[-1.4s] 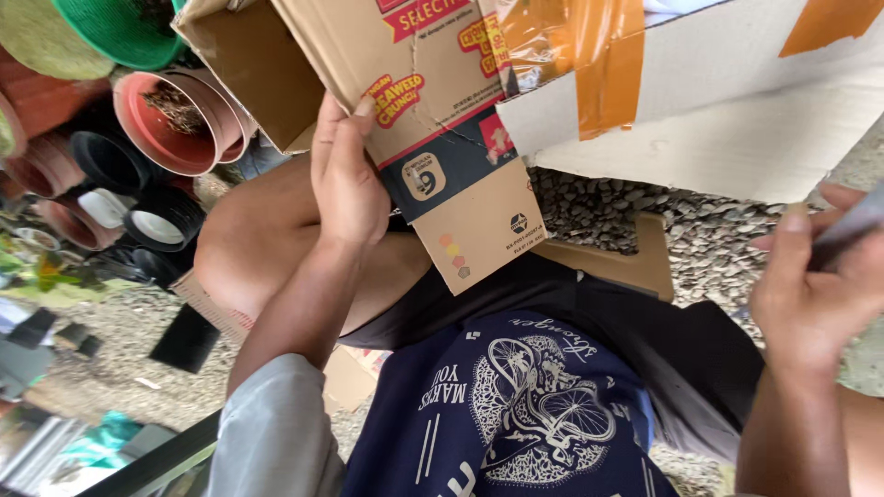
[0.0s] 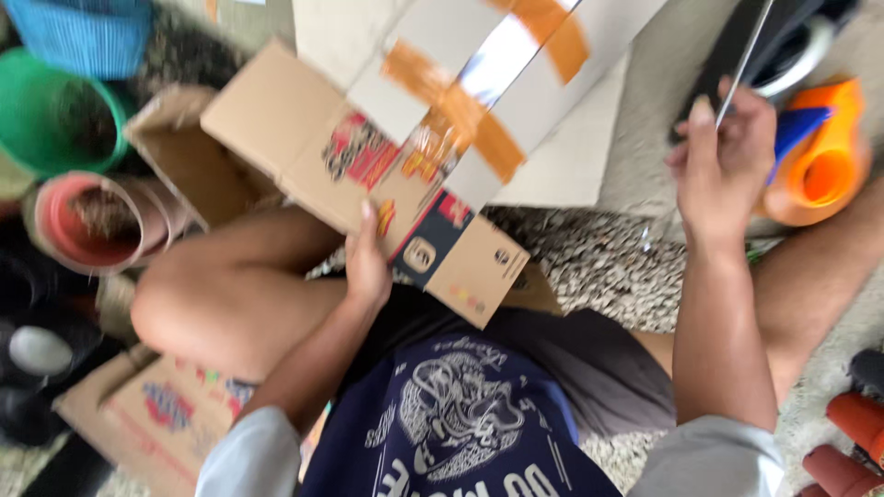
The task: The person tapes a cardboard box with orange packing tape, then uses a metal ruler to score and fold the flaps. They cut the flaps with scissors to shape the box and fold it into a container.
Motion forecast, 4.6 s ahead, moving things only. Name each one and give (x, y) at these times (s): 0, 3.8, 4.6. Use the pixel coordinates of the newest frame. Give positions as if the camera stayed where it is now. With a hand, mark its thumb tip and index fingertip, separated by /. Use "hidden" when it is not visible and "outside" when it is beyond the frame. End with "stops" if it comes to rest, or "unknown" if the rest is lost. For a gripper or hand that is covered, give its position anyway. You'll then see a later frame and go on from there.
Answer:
orange-taped cardboard box with printed flap: (435, 117) (443, 193) (456, 202)
left hand: (362, 205)/(377, 189) (358, 242)/(370, 238) (424, 257)/(439, 247)

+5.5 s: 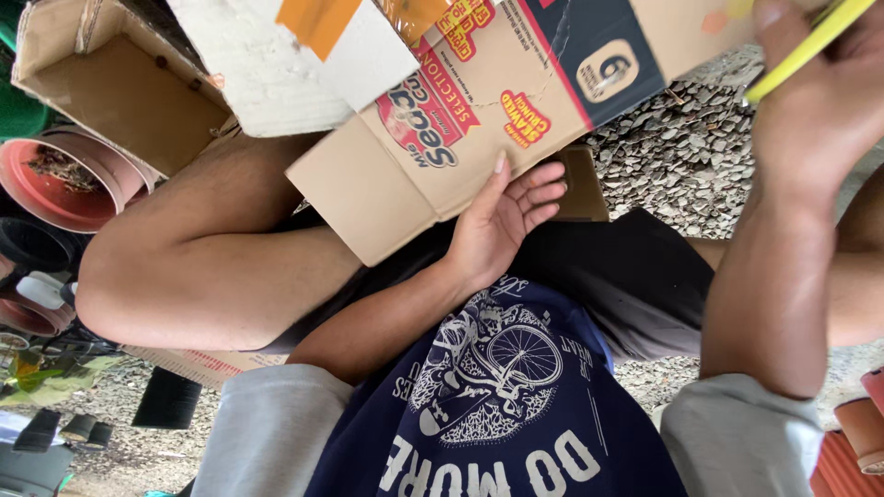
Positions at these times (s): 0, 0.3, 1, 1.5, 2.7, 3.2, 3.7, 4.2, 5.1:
orange-taped cardboard box with printed flap: (421, 62) (424, 55) (422, 69) (419, 73) (420, 72) (421, 75) (421, 77) (423, 76) (414, 45)
yellow-handled scissors: (815, 44) (838, 21) (570, 231) (551, 201) (556, 198) (554, 183) (557, 170) (557, 161) (610, 220)
left hand: (495, 159)/(543, 160) (515, 162)/(572, 161) (497, 181)/(521, 184) (497, 186)/(520, 186) (501, 181)/(512, 209) (504, 186)/(516, 208) (504, 187)/(516, 197) (502, 188)/(516, 200) (504, 179)/(571, 184)
right hand: (777, 37)/(788, 30) outside (553, 258)/(567, 233) (523, 218)/(551, 210) (529, 212)/(551, 217) (525, 192)/(544, 198) (530, 177)/(541, 190) (529, 167)/(531, 176) (625, 235)/(588, 256)

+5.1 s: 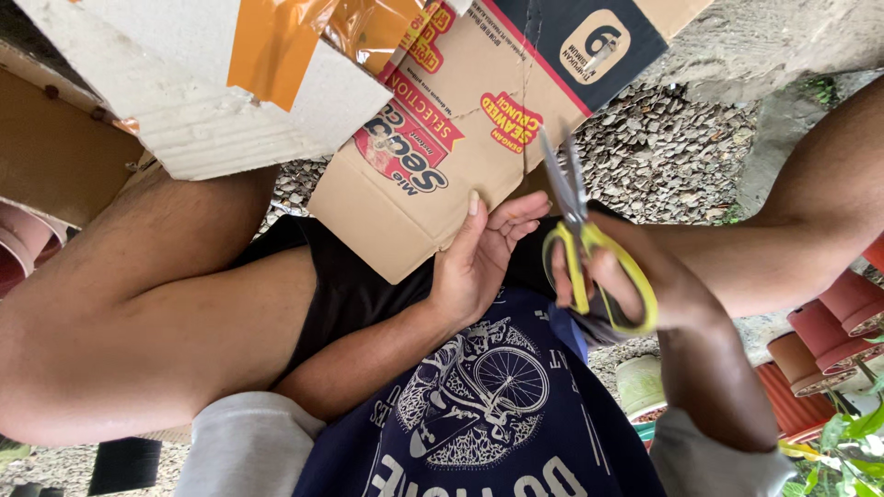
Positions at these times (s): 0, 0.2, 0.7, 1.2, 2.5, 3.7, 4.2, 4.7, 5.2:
orange-taped cardboard box with printed flap: (362, 69) (362, 53) (363, 50) (360, 43) (360, 41) (366, 44) (366, 44) (357, 28) outside
yellow-handled scissors: (580, 235) (568, 196) (554, 176) (563, 199) (545, 150) (542, 150) (547, 131) stops
left hand: (472, 198)/(535, 196) (471, 197)/(532, 185) (475, 198)/(515, 177) (474, 198)/(514, 176) (454, 207)/(482, 270) (459, 210)/(485, 269) (464, 210)/(487, 270) (461, 207)/(484, 267) (459, 195)/(486, 252)
right hand: (598, 253)/(562, 267) (573, 195)/(551, 237) (553, 167)/(531, 219) (564, 193)/(542, 241) (549, 169)/(533, 179) (531, 168)/(532, 182) (540, 141)/(532, 166) (525, 148)/(530, 170) (541, 142)/(525, 166)

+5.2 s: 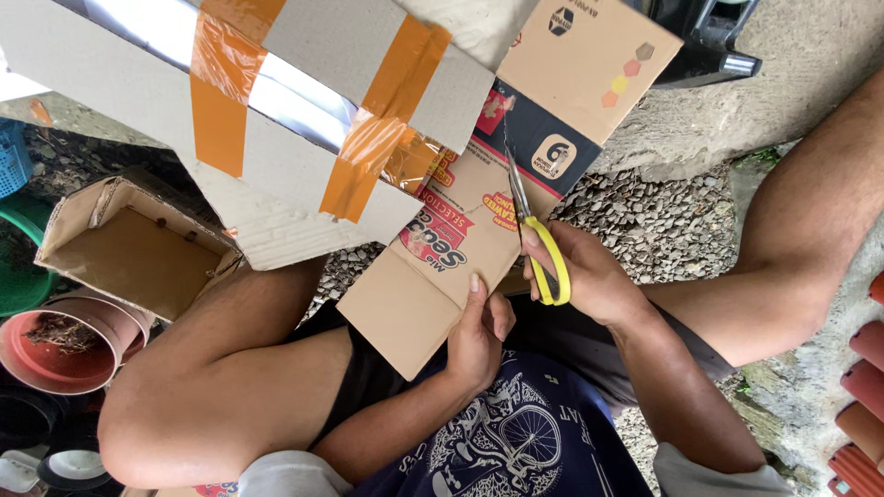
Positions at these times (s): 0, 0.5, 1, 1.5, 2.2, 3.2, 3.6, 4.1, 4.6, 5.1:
orange-taped cardboard box with printed flap: (366, 141) (370, 138) (384, 136) (375, 143) (382, 154) (379, 148) (381, 143) (374, 133) stops
yellow-handled scissors: (529, 224) (519, 202) (517, 209) (516, 209) (519, 215) (512, 211) (516, 203) (518, 181) (521, 174) (517, 166)
left hand: (470, 277)/(496, 322) (467, 274)/(501, 305) (488, 269)/(495, 279) (525, 80)/(498, 54) (516, 87)/(496, 62) (504, 78)/(491, 64) (505, 73)/(493, 60) (501, 47)/(486, 39) (499, 43)/(485, 37) (500, 35)/(486, 29)
right hand: (526, 231)/(520, 251) (510, 213)/(517, 235) (509, 219)/(513, 235) (509, 227)/(513, 235) (520, 233)/(516, 241) (507, 225)/(507, 238) (507, 216)/(505, 230) (506, 193)/(514, 215) (515, 188)/(517, 203) (505, 181)/(511, 195)

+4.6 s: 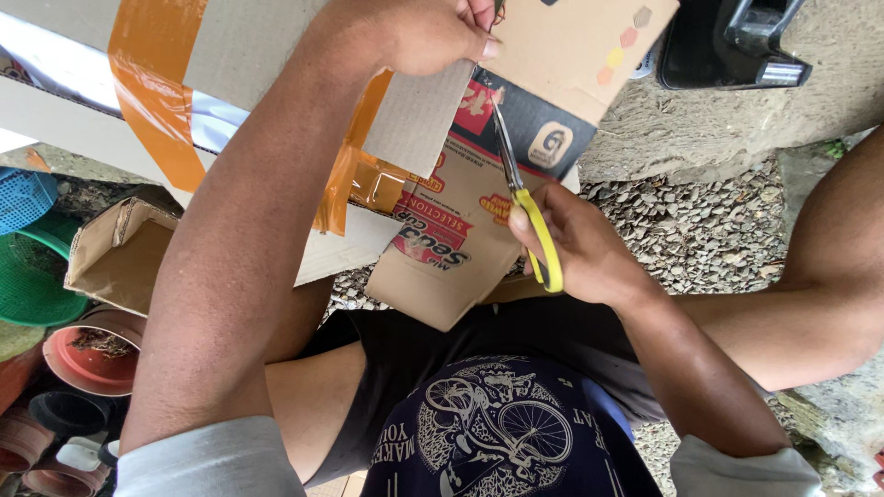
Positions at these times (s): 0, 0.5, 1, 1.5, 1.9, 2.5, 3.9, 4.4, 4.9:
orange-taped cardboard box with printed flap: (362, 152) (361, 152) (359, 152) (360, 152) (357, 153) (359, 155) (395, 190) (370, 213) (367, 196)
yellow-handled scissors: (521, 196) (517, 186) (515, 174) (515, 173) (512, 164) (505, 152) (626, 232) (523, 103) (496, 82)
left hand: (494, 47)/(479, 39) (495, 38)/(480, 30) (501, 40)/(486, 32) (498, 15)/(477, 39) (498, 24)/(484, 39) (501, 26)/(489, 32) (411, 275)/(409, 266) (405, 309)/(408, 287) (376, 313)/(374, 293)
right hand: (512, 217)/(519, 225) (503, 206)/(513, 216) (501, 198)/(513, 202) (502, 200)/(518, 205) (501, 189)/(516, 193) (490, 173)/(509, 187) (585, 250)/(621, 229) (509, 78)/(524, 69) (450, 60)/(456, 46)

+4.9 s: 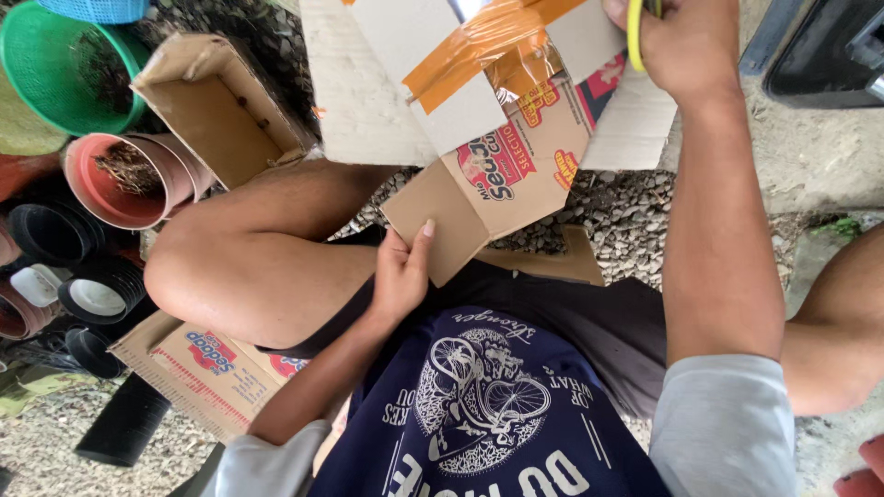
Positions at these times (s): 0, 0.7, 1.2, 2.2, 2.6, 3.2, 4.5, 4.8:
orange-taped cardboard box with printed flap: (497, 76) (458, 84) (458, 65) (444, 29) (439, 20) (436, 9) stops
yellow-handled scissors: (638, 28) (634, 90) (660, 94) (502, 198) (506, 200) (508, 201) (493, 189) (526, 227)
left hand: (430, 217)/(429, 203) (224, 38)/(319, 62) (419, 159)/(431, 154) (415, 154)/(428, 153) (415, 152)/(428, 147) (419, 148)/(432, 145) (415, 144)/(429, 143) (410, 144)/(423, 135)
right hand: outside (613, 72)/(636, 80) (629, 86)/(657, 80) (499, 229)/(506, 209) (501, 227)/(512, 214) (500, 223)/(517, 214) (480, 205)/(488, 201) (518, 250)/(528, 237)

